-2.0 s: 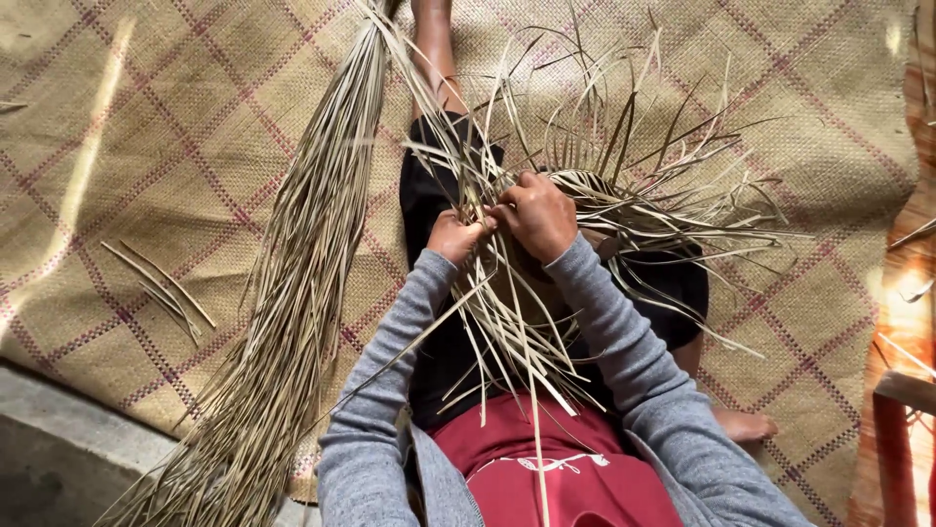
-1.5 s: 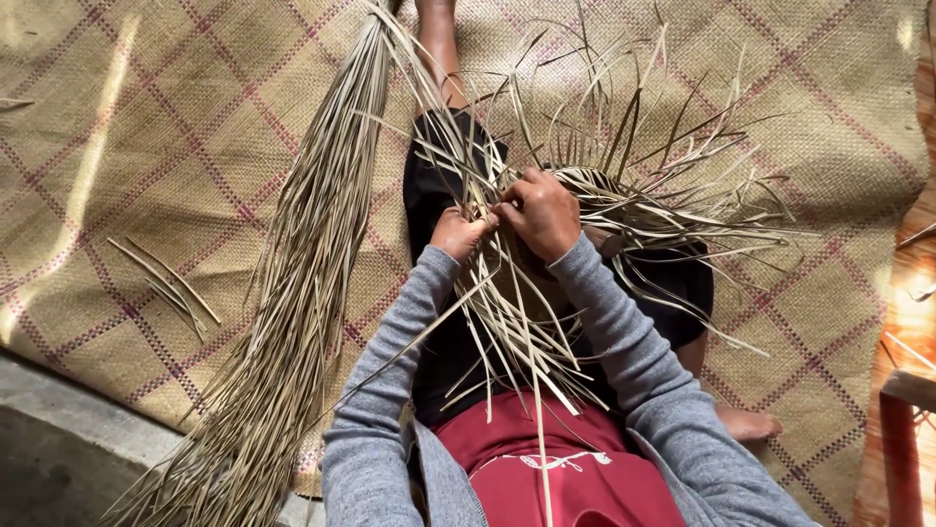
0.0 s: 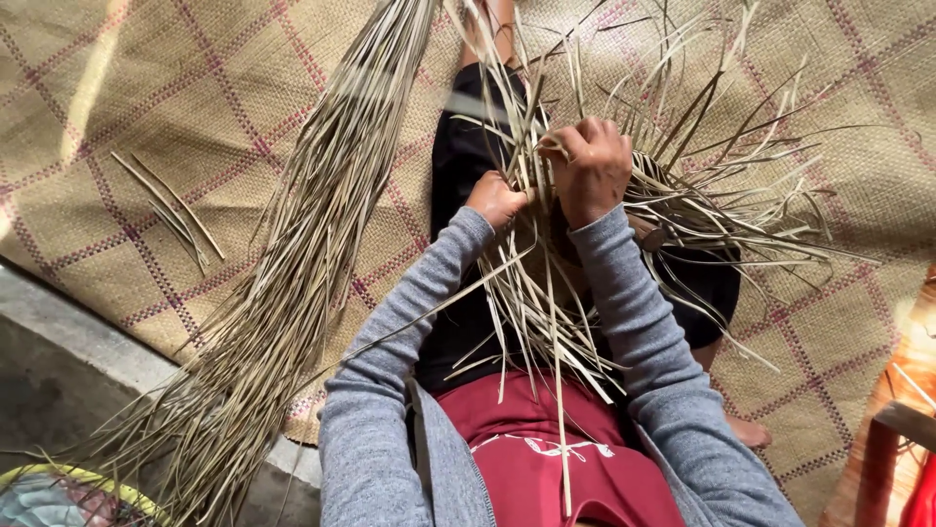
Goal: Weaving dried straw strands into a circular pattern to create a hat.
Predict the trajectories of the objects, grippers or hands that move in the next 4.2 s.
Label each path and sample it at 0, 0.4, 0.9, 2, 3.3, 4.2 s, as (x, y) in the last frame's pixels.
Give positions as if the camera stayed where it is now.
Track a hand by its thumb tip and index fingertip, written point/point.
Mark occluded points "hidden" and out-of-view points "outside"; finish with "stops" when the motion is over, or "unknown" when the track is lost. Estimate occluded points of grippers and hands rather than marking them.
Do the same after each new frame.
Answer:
left hand: (535, 197)/(527, 195) (542, 203)/(534, 197) (539, 201)/(533, 192) (553, 202)/(541, 191) (555, 191)/(534, 190) (529, 178)/(504, 189)
right hand: (547, 143)/(557, 148) (552, 182)/(562, 180) (543, 178)/(552, 171) (565, 208)/(577, 204) unknown

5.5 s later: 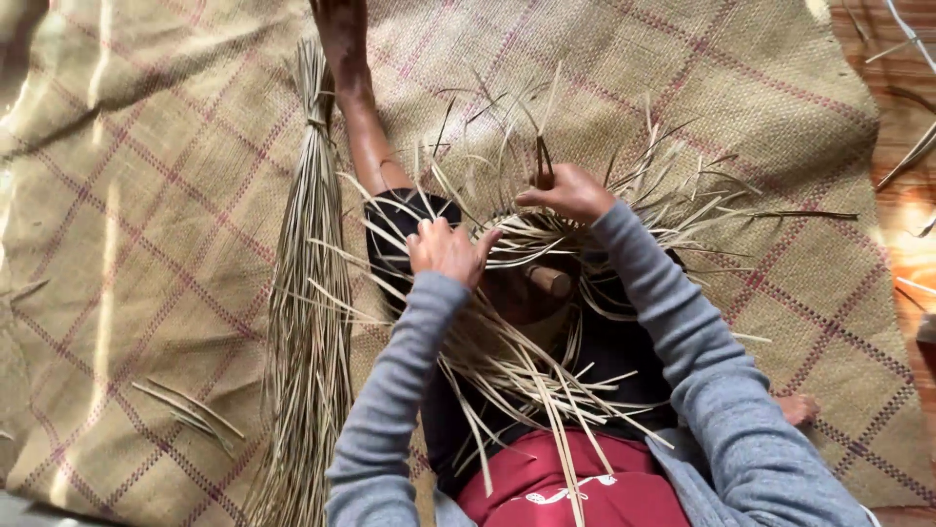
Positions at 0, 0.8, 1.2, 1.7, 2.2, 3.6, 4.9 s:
partly woven straw hat: (519, 285) (522, 282) (522, 282) (535, 257) (526, 265) (525, 268) (538, 257)
left hand: (497, 229)/(463, 241) (456, 87)/(364, 72) (318, 332)/(314, 322) (459, 284)/(451, 273) (331, 266)/(335, 259) (326, 274)/(319, 263) (437, 315)/(434, 308)
right hand: (518, 207)/(530, 195) (575, 55)/outside (444, 272)/(437, 270) (445, 408)/(446, 393) (473, 395)/(465, 391) (454, 297)/(446, 290) (430, 303)/(434, 295)

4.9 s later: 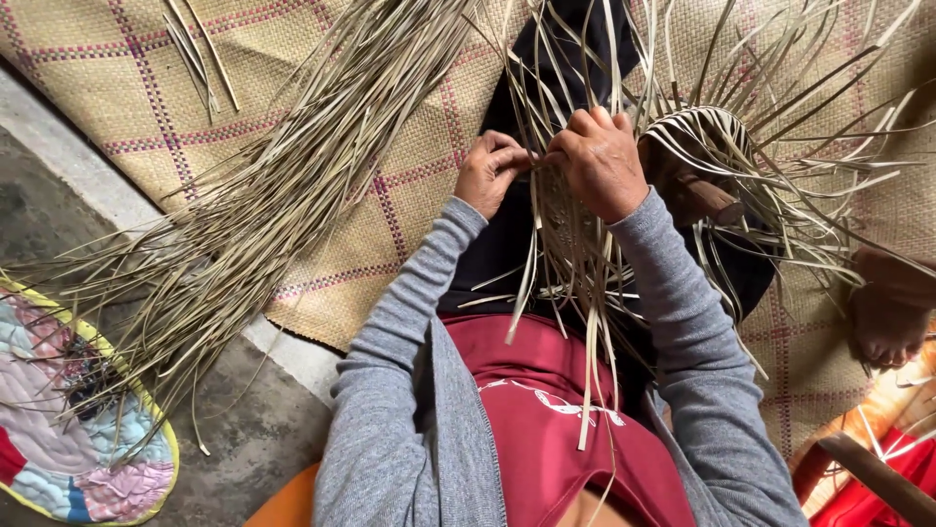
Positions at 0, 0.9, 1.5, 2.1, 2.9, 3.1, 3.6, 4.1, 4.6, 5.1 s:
left hand: (523, 168)/(530, 159) (527, 168)/(528, 168) (527, 174)/(532, 173) (530, 167)/(531, 164) (534, 172)/(539, 163) (542, 168)/(544, 165) (539, 171)/(541, 165) (554, 169)/(549, 172) (560, 160)/(553, 143) (551, 155)/(546, 134)
right hand: (546, 154)/(560, 151) (572, 147)/(580, 139) (600, 117)/(604, 114) (542, 155)/(556, 151) (540, 150)/(552, 140) (552, 173)/(556, 177) (547, 134)/(555, 136) (568, 186)/(564, 182) (574, 185)/(568, 173) (563, 140)/(561, 137)

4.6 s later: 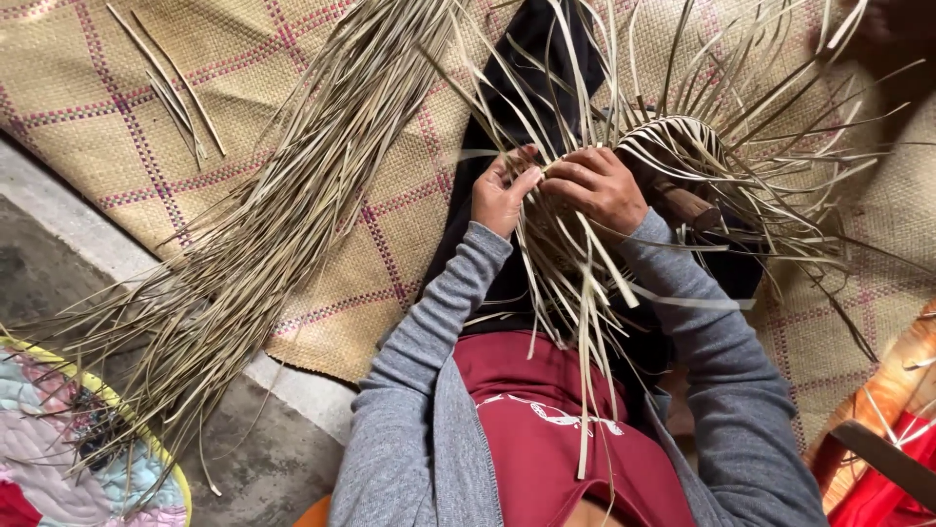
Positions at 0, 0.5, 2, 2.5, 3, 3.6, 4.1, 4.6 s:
left hand: (538, 169)/(530, 154) (529, 165)/(522, 145) (531, 175)/(533, 170) (537, 173)/(536, 174) (533, 179)/(534, 177) (538, 172)/(536, 169) (536, 178)/(536, 172) (536, 168)/(536, 159)
right hand: (550, 194)/(544, 182) (539, 150)/(536, 147) (543, 179)/(540, 174) (547, 200)/(541, 191) (543, 146)/(535, 146) (553, 196)/(551, 193) (538, 139)/(542, 137) (554, 163)/(552, 163)

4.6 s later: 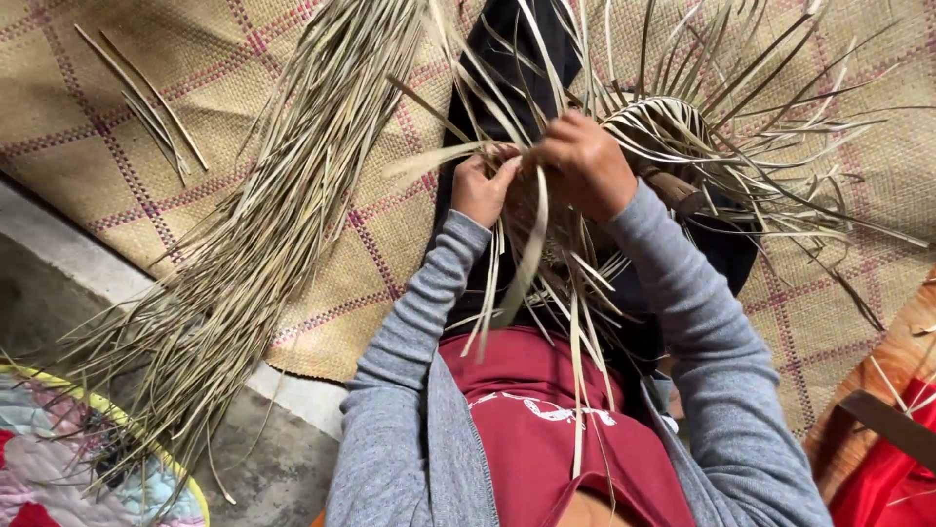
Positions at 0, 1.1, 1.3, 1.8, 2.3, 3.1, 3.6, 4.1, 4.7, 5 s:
left hand: (518, 162)/(516, 152) (536, 150)/(536, 144) (533, 146)/(536, 143) (536, 139)/(526, 147) (502, 173)/(497, 172) (497, 177)/(500, 176) (492, 181)/(492, 172) (495, 179)/(499, 172) (496, 181)/(496, 178) (487, 168)/(494, 169)
right hand: (534, 156)/(531, 156) (545, 162)/(548, 167) (532, 119)/(542, 124) (518, 213)/(526, 209) (536, 192)/(536, 189) (512, 195)/(503, 177) (492, 169)/(492, 151) (502, 196)/(505, 198) (477, 166)/(496, 150) (510, 227)/(522, 218)

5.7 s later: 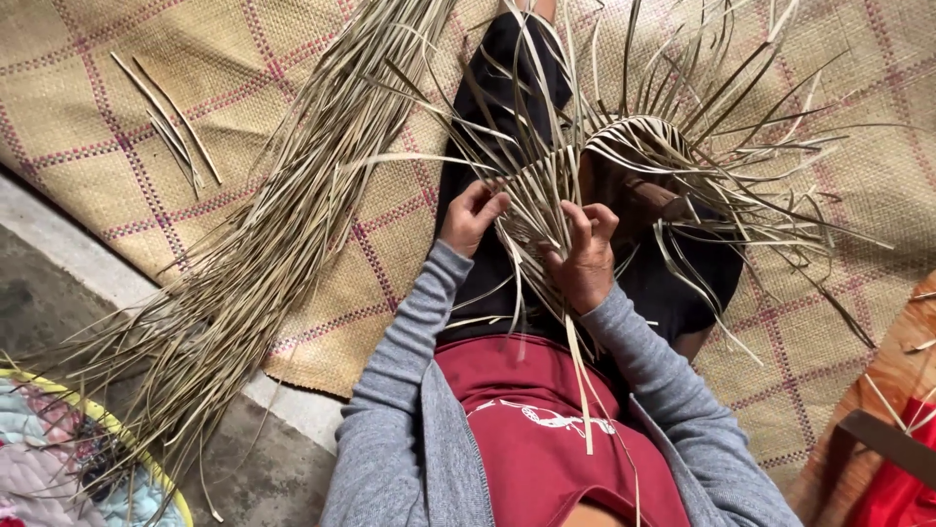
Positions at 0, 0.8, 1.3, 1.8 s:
partly woven straw hat: (592, 193) (592, 196) (611, 191) (607, 180)
left hand: (511, 194)/(507, 195) (500, 162)/(495, 170) (530, 186)/(529, 191) (517, 165)/(527, 177)
right hand: (546, 247)/(564, 204) (577, 270)/(572, 242) (520, 259)/(563, 184) (546, 274)/(541, 261)

